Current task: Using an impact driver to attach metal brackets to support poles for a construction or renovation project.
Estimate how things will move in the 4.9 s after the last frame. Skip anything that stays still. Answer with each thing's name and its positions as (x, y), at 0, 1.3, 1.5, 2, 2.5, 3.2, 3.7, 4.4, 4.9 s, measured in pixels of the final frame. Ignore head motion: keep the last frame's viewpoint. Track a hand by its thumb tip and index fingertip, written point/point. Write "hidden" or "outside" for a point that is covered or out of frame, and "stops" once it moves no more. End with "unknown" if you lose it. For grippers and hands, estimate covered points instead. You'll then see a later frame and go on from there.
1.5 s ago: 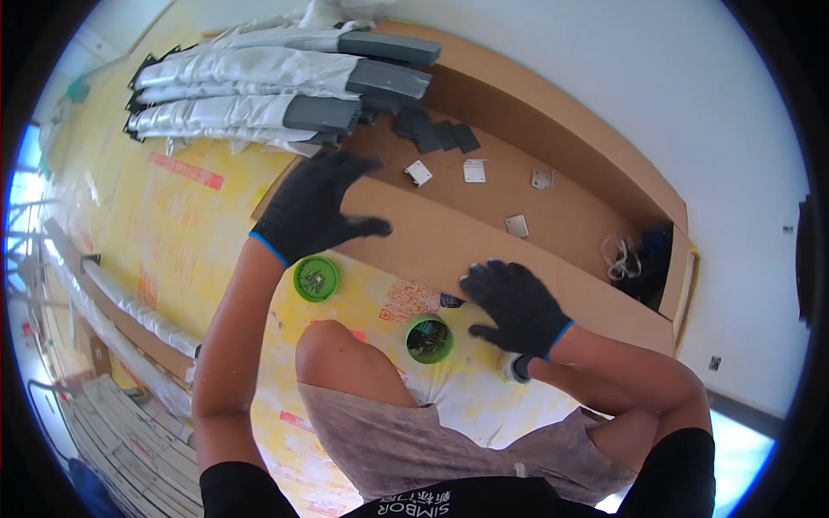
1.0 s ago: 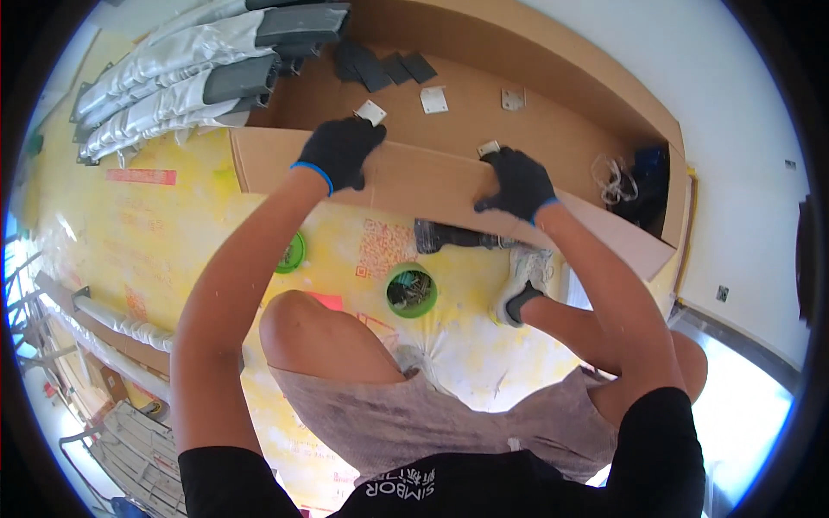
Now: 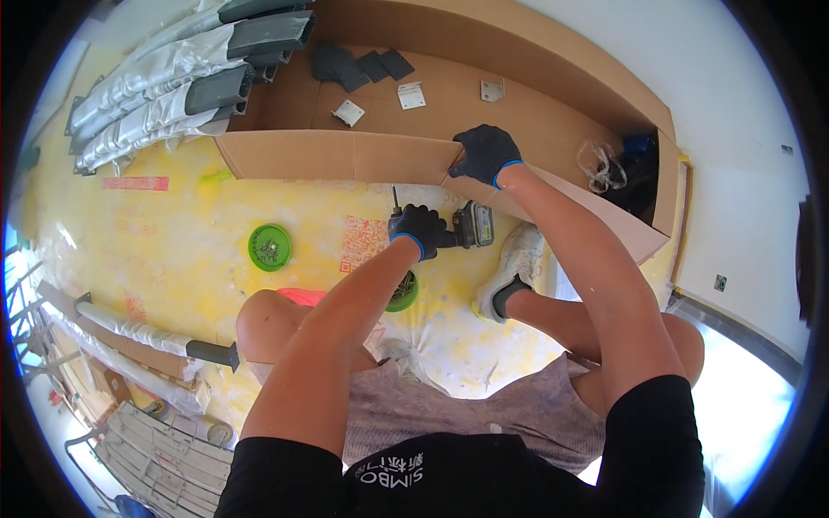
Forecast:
long cardboard box: (453, 127) (431, 106) (411, 101) (407, 98) (393, 130) stops
black cordless impact driver: (440, 231) (390, 244) stops
gray support pole in white wrap: (166, 67) (166, 67) (166, 67) (166, 67) (114, 111) (158, 262) (187, 289) (168, 333) (154, 363)
left hand: (431, 246)/(432, 234) (430, 135)/(397, 159) (423, 136)/(398, 160) (419, 127)/(389, 158) (255, 138)/(256, 148) (224, 232)/(222, 224) (240, 276)/(239, 263) (195, 356)/(205, 319) (183, 437)/(176, 383)
right hand: (455, 171)/(458, 146) (354, 153)/(356, 136) (266, 90)/(258, 63) (279, 56)/(281, 29) (195, 119)/(215, 108) (328, 267)/(309, 227) (322, 305)/(317, 265) (195, 297)/(248, 301) (333, 319)/(321, 319)

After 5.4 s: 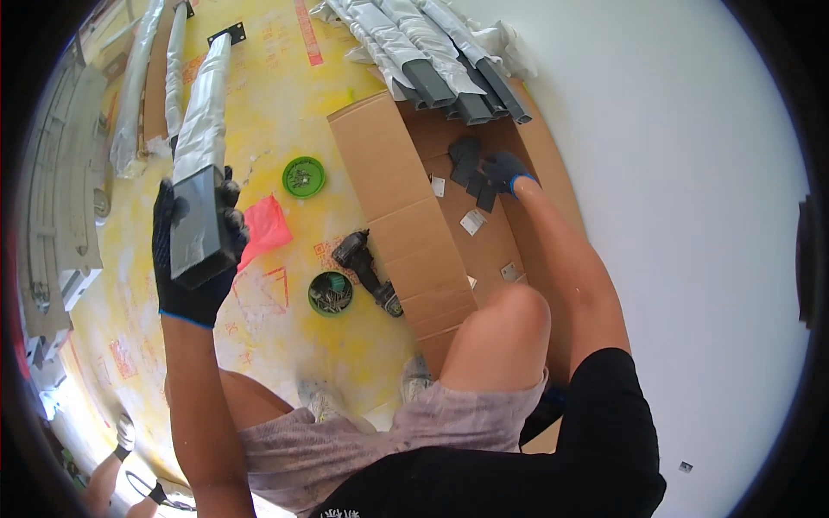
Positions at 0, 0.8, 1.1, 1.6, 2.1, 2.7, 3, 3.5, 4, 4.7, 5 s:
gray support pole in white wrap: (202, 136) (192, 135) (174, 87) (107, 101) (98, 92) (72, 112) (107, 101) (65, 128) (66, 116) (64, 135) (74, 128)
dark metal plate with holes: hidden hidden (478, 183) (311, 162) (244, 155) (214, 162) (215, 159) (206, 140) (204, 132) (181, 140) (180, 134)
left hand: (176, 174)/(230, 165) (180, 190)/(234, 163) (185, 133)/(228, 111) (193, 108)/(241, 85) (196, 132)/(237, 101) (232, 144)/(251, 129) (151, 127)/(229, 118) (186, 148)/(222, 135) (233, 165)/(153, 102) (226, 165)/(132, 111) (225, 171)/(139, 107)
right hand: (486, 169)/(492, 165) (467, 183)/(468, 175) (491, 175)/(487, 180) (358, 116)/(344, 134) (281, 134)/(275, 140) (231, 142)/(240, 139) (234, 140)/(238, 131) (226, 119)/(234, 116) (221, 100)/(231, 103) (194, 109)/(208, 109) (191, 106)/(207, 103)

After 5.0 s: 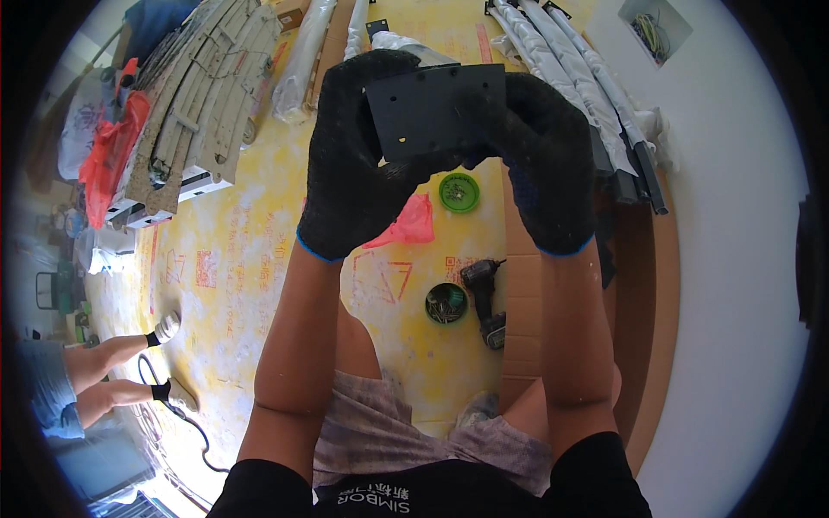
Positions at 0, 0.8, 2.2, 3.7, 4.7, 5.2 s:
gray support pole in white wrap: (404, 47) (415, 46) (464, 118) (431, 74) (427, 59) (418, 66)
dark metal plate with holes: (437, 113) (440, 113) (448, 169) (472, 150) (503, 155) (498, 164)
small silver screw: hidden hidden hidden hidden (517, 177) (516, 199)
left hand: (454, 161)/(402, 67) (455, 155)/(413, 65) (435, 195)/(419, 125) (471, 182)/(453, 109) (501, 173)/(503, 122) (501, 180)/(496, 124)
right hand: (471, 99)/(467, 100) (474, 102)/(470, 100) (441, 218)/(442, 216) (503, 203)/(509, 190) (512, 181)/(521, 196) (509, 218)/(507, 222)

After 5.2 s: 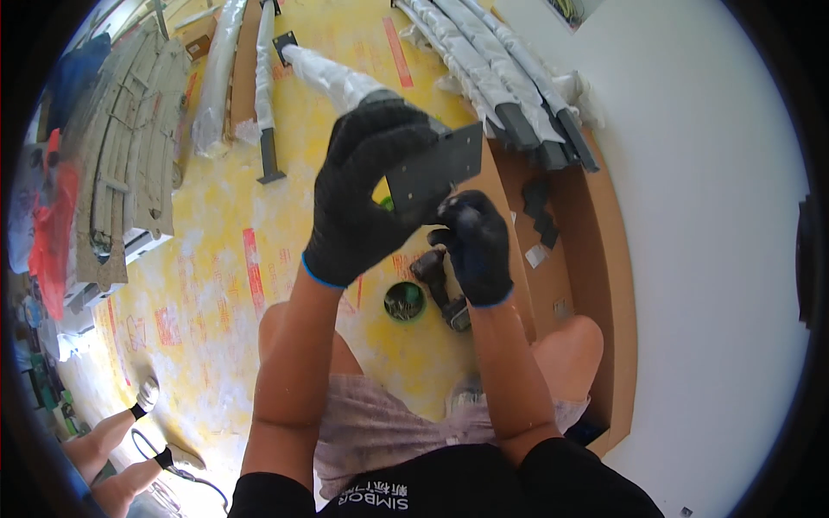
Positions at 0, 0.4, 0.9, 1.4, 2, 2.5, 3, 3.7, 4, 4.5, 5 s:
black cordless impact driver: (438, 285) (431, 273) (441, 280) (535, 317) (542, 314) (527, 289) (545, 285) (509, 311) (560, 339) (549, 328) (562, 314)
dark metal plate with holes: (434, 168) (428, 152) (419, 155) (434, 156) (439, 154) (442, 160) (440, 160) (438, 160) (442, 161) stops
small silver screw: (453, 189) (450, 175) (438, 178) (453, 178) (458, 177) (460, 181) (457, 186) (456, 186) (460, 189) stops
right hand: (451, 210)/(449, 212) (433, 292)/(442, 271) (429, 281)/(439, 265) (496, 335)/(501, 311) (519, 327)/(521, 293) (495, 293)/(504, 277) (528, 273)/(533, 263) (496, 314)/(500, 315) (526, 350)/(537, 327) (514, 360)/(522, 330) (532, 341)/(538, 311)

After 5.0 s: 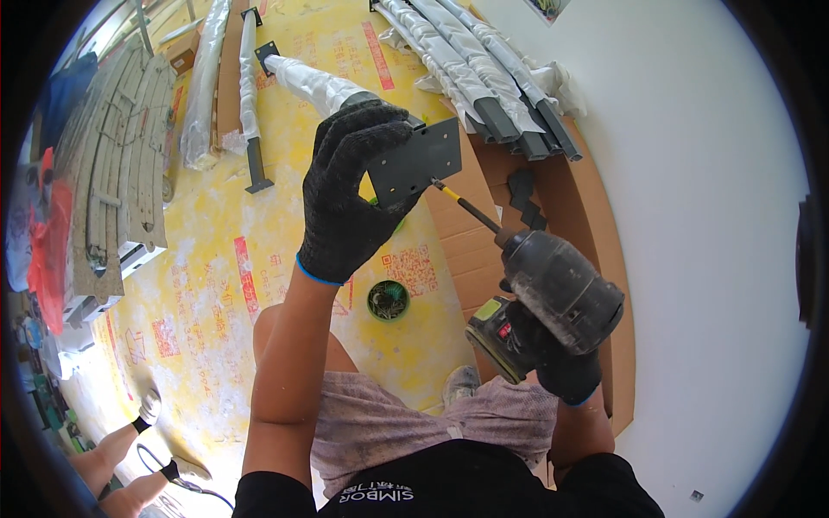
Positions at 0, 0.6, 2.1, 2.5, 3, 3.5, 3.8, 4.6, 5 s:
black cordless impact driver: (541, 300) (560, 289) (556, 279) (552, 287) (546, 292) (541, 282) (544, 280) (524, 301) (503, 308)
gray support pole in white wrap: (320, 89) (341, 86) (341, 80) (340, 76) (339, 77) (341, 81) (346, 79) (346, 93) (341, 97)
dark metal plate with holes: (414, 162) (413, 155) (418, 150) (408, 149) (406, 148) (408, 152) (413, 152) (430, 183) (442, 206)
left hand: (414, 173)/(403, 128) (418, 175)/(400, 123) (421, 169)/(393, 105) (406, 163)/(391, 104) (406, 163)/(392, 108) (418, 166)/(401, 117) (421, 166)/(407, 120) (413, 187)/(426, 165) (415, 212)/(408, 167)
right hand: (513, 329)/(518, 299) (515, 320)/(519, 283) (506, 320)/(512, 280) (504, 328)/(511, 292) (506, 341)/(514, 293) (500, 326)/(502, 297) (498, 325)/(502, 293) (474, 306)/(469, 276) (471, 316)/(462, 289)

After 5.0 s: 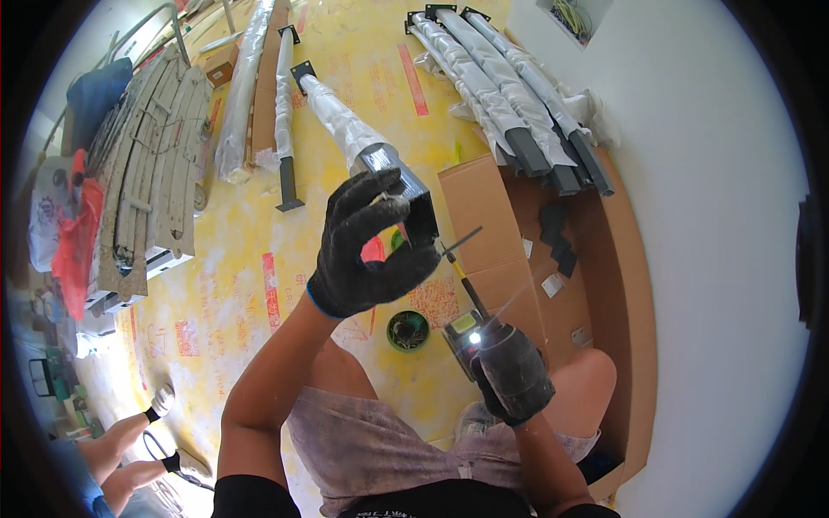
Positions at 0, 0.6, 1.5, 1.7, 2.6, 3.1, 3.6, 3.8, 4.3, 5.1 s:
black cordless impact driver: (500, 360) (524, 368) (533, 381) (542, 384) (452, 316) (464, 331) (436, 347) stops
gray support pole in white wrap: (352, 135) (347, 146) (348, 152) (347, 152) (360, 152) (361, 150) (326, 147) (339, 142) (311, 136) (329, 202)
dark metal plate with holes: (451, 249) (452, 270) (449, 273) (448, 272) (446, 251) (446, 238) (418, 241) (429, 234) (419, 244) (542, 367)
left hand: (426, 253)/(415, 210) (442, 288)/(428, 244) (440, 295)/(420, 238) (440, 295)/(422, 238) (422, 258)/(420, 235) (407, 260)/(394, 230) (396, 256)/(400, 257) (409, 255)/(395, 232) (405, 208)/(388, 164) (465, 303)/(467, 267)
right hand: (482, 356)/(475, 329) (487, 369)/(492, 353) (500, 378)/(507, 364) (521, 376)/(523, 369) (452, 334)/(462, 316) (433, 326)/(461, 313) (437, 265)/(445, 245) (442, 255)/(449, 204) (428, 246)/(429, 235) (511, 344)/(504, 333)

